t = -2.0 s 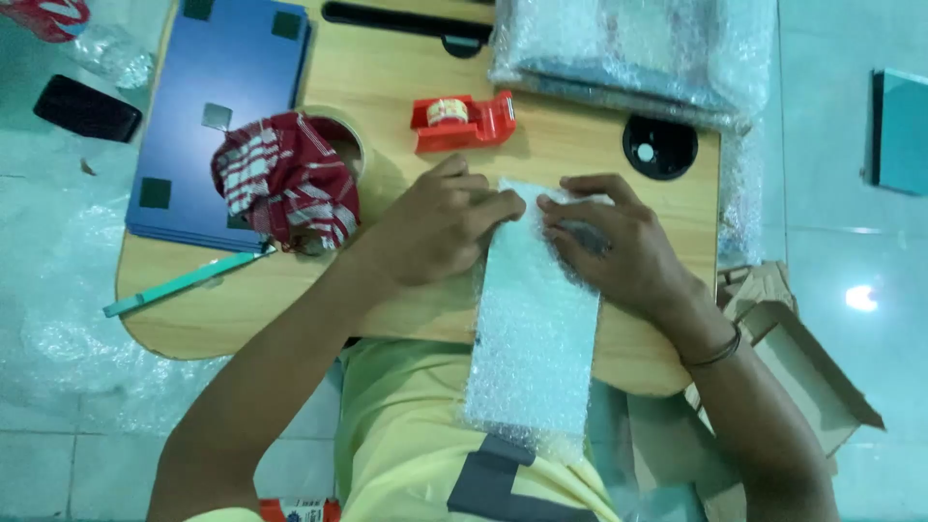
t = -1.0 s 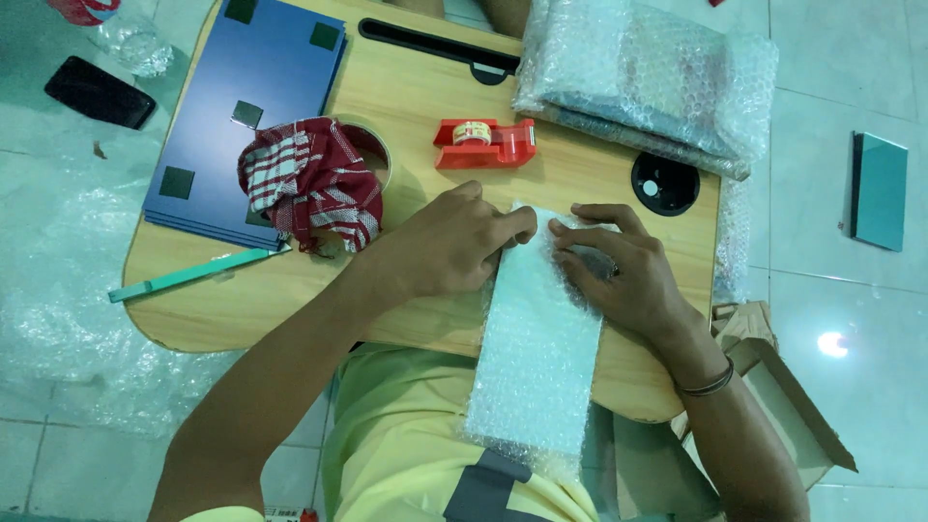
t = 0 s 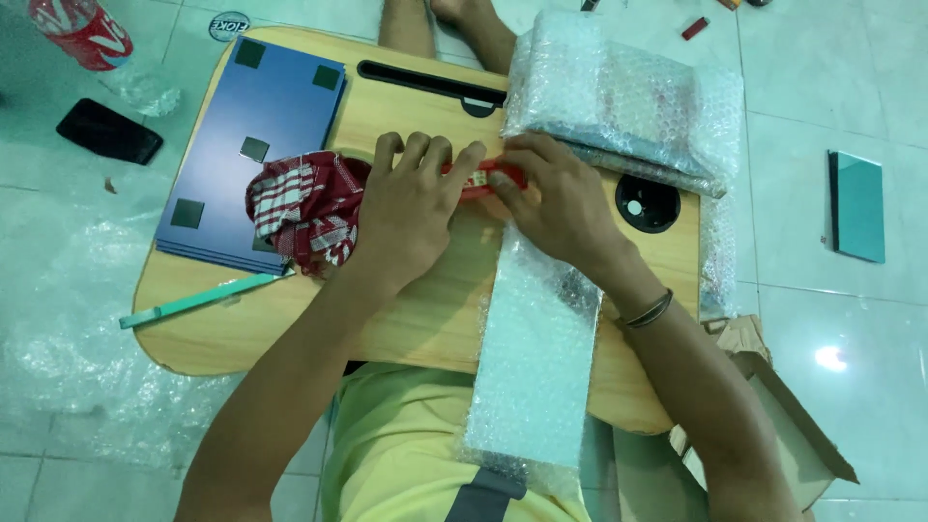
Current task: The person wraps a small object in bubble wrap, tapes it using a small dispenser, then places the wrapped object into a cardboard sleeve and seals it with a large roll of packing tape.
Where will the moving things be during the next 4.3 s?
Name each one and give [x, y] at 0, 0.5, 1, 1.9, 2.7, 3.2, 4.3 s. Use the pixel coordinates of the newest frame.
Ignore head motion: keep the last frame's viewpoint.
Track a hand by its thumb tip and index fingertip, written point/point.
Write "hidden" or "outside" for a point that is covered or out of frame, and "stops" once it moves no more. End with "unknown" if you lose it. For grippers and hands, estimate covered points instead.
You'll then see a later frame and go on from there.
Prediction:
small red tape dispenser: [486, 180] [495, 188] [494, 188] [494, 190] [499, 189] [508, 184] [509, 180]
left hand: [435, 193]/[480, 149] [448, 200]/[477, 161] [454, 205]/[468, 158] [457, 201]/[496, 167] [465, 199]/[481, 188] [479, 191]/[481, 183] [485, 187]/[491, 173]
right hand: [488, 174]/[501, 161] [529, 188]/[524, 192] [580, 162]/[589, 201] [555, 180]/[568, 209] [561, 167]/[562, 195] [581, 154]/[574, 193] [567, 184]/[559, 198]

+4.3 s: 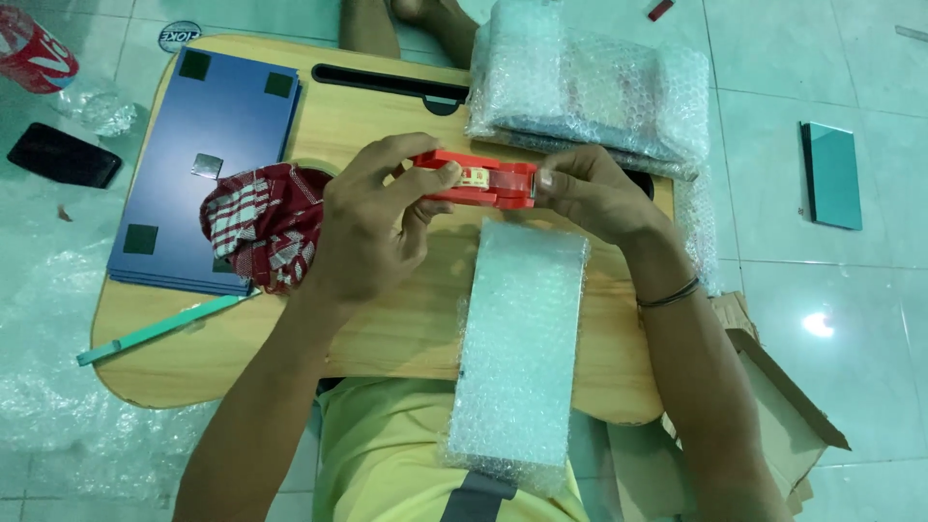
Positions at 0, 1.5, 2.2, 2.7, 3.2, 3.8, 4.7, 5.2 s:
small red tape dispenser: [480, 180] [474, 174] [469, 165] [453, 185] [447, 182] [411, 222] stops
left hand: [453, 190]/[458, 175] [446, 187]/[444, 170] [441, 187]/[425, 130] [422, 208]/[443, 143] [430, 229]/[434, 147] [510, 213]/[518, 155] [560, 242]/[576, 245] [533, 240]/[581, 251]
right hand: [542, 177]/[536, 192] [547, 176]/[537, 185] [546, 184]/[549, 123] [555, 167]/[554, 128] [551, 169]/[551, 146] [554, 212]/[538, 191] [602, 259]/[564, 185] [613, 264]/[557, 179]

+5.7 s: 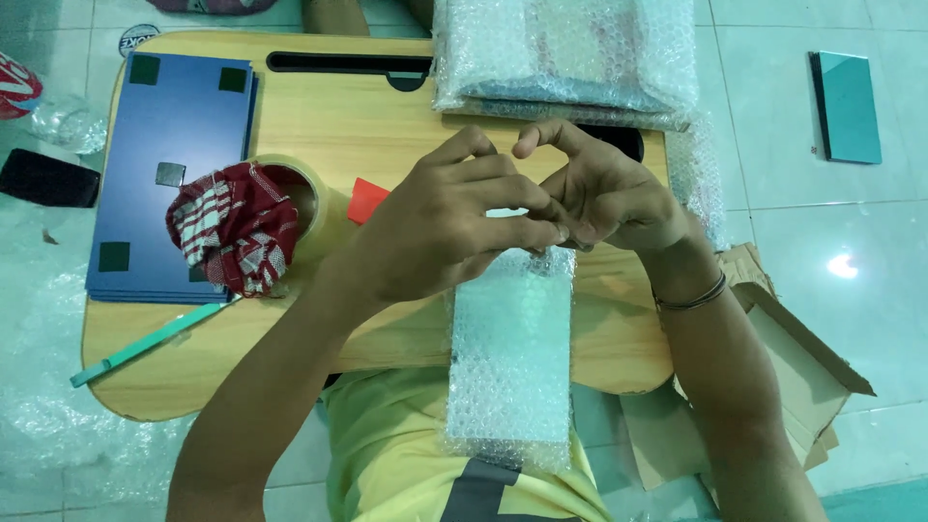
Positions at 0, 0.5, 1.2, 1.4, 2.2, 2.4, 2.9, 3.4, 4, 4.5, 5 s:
bubble-wrapped flat rectangular panel: [510, 334] [510, 334] [525, 327] [529, 328] [528, 328] [528, 329] [527, 329] [516, 326] [511, 326] [508, 325] [526, 318]
left hand: [527, 239]/[545, 242] [498, 209]/[528, 228] [560, 172]/[590, 161] [562, 190]/[594, 184] [534, 248]/[577, 240] [537, 248]/[580, 238] [559, 295]/[574, 258] [537, 269]/[558, 228] [455, 289]/[467, 242] [409, 313]/[382, 277] [420, 381]/[401, 367]
right hand: [600, 228]/[527, 147] [613, 127]/[565, 119] [577, 256]/[574, 228] [575, 256]/[578, 226] [577, 255]/[578, 225] [576, 254]/[576, 225] [573, 258]/[573, 230] [567, 261]/[575, 192] [540, 240]/[546, 202] [508, 223]/[506, 192] [558, 227]/[559, 206]

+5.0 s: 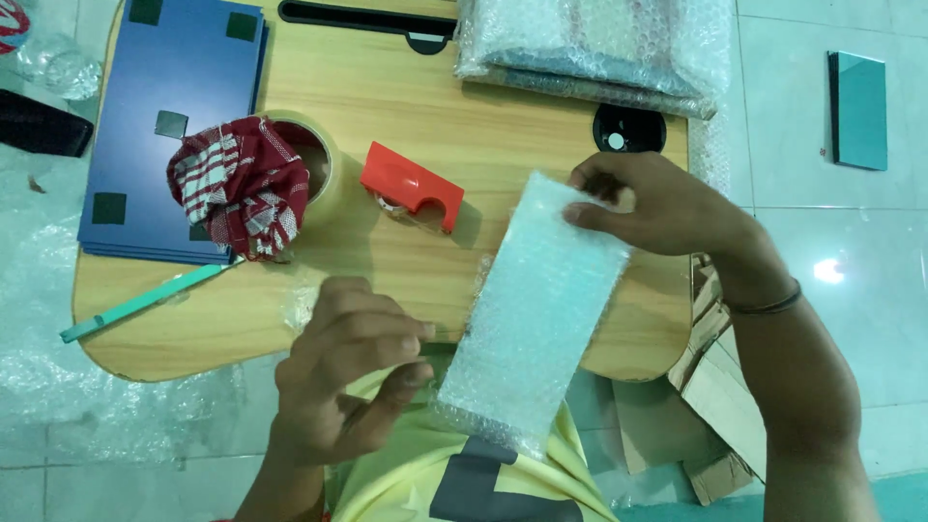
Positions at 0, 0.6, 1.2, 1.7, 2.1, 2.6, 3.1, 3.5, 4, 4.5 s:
bubble-wrapped flat rectangular panel: [536, 307] [666, 251] [650, 310] [574, 304] [555, 305] [551, 311] [558, 321] [552, 310] [542, 303] [542, 303]
small red tape dispenser: [412, 187] [412, 187] [412, 187] [412, 187] [412, 187] [412, 187] [412, 187] [412, 187] [425, 156] [447, 121]
left hand: [433, 366]/[417, 351] [474, 392]/[451, 335] [493, 347]/[489, 334] [463, 321]/[461, 320] [453, 318]/[452, 315] [453, 319]/[454, 302] [454, 339]/[419, 358] [404, 282]/[410, 249] [385, 197]/[414, 156] [397, 152]/[434, 116]
right hand: [573, 218]/[574, 196] [846, 205]/[834, 155] [834, 336]/[802, 290] [726, 278]/[693, 258] [672, 264]/[676, 235] [657, 295]/[661, 280] [612, 265]/[613, 274] [583, 250]/[593, 249] [603, 218]/[601, 219] [608, 244]/[601, 191]

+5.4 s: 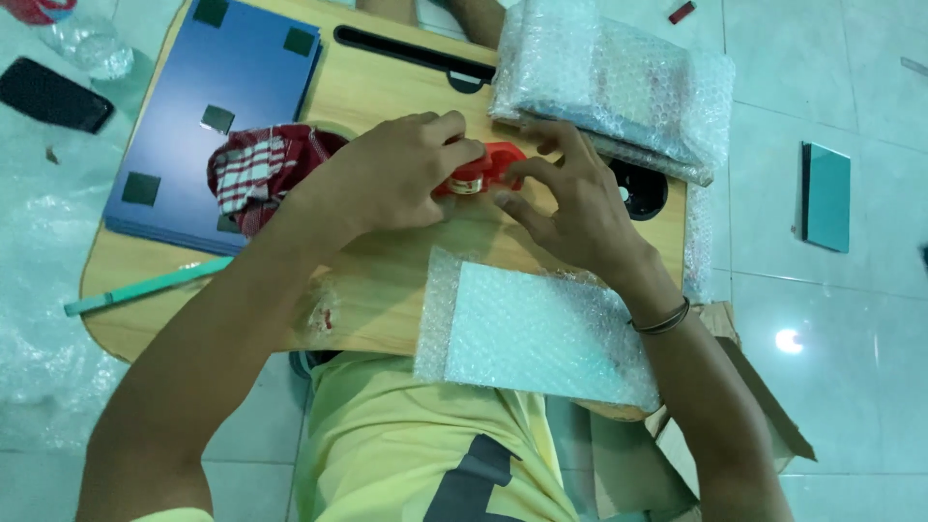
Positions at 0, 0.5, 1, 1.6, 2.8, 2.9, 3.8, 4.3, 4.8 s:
small red tape dispenser: [480, 168] [491, 183] [495, 188] stops
left hand: [451, 203]/[474, 156] [456, 204]/[479, 167] [460, 210]/[488, 169] [466, 207]/[486, 168] [467, 204]/[495, 165] stops
right hand: [496, 197]/[510, 179] [526, 173]/[529, 196] [547, 175]/[552, 205] [569, 161]/[556, 208] [558, 184]/[555, 198] [557, 184]/[554, 197] [549, 181]/[551, 202] [544, 185]/[554, 204] [537, 179]/[551, 205]

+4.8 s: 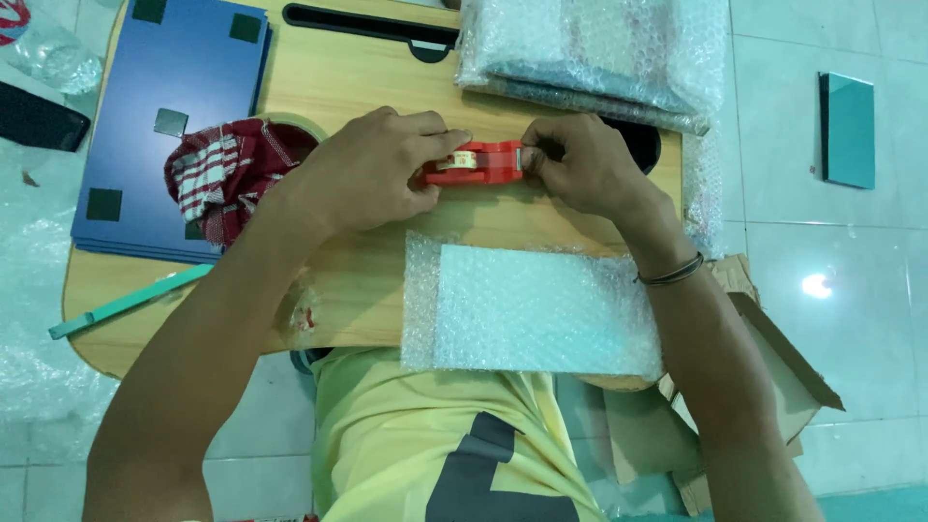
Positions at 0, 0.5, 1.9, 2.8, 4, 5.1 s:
bubble-wrapped flat rectangular panel: [531, 307] [531, 307] [531, 307] [534, 317] [545, 332] [566, 388]
left hand: [438, 187]/[466, 140] [430, 188]/[459, 139] [542, 189]/[530, 187] [510, 264]/[511, 254] [566, 293]/[564, 292] [544, 429]/[542, 419]
right hand: [514, 148]/[532, 173] [524, 151]/[530, 169] [563, 232]/[539, 185] [563, 293]/[597, 269] [588, 323]/[622, 299] [602, 444]/[611, 457]

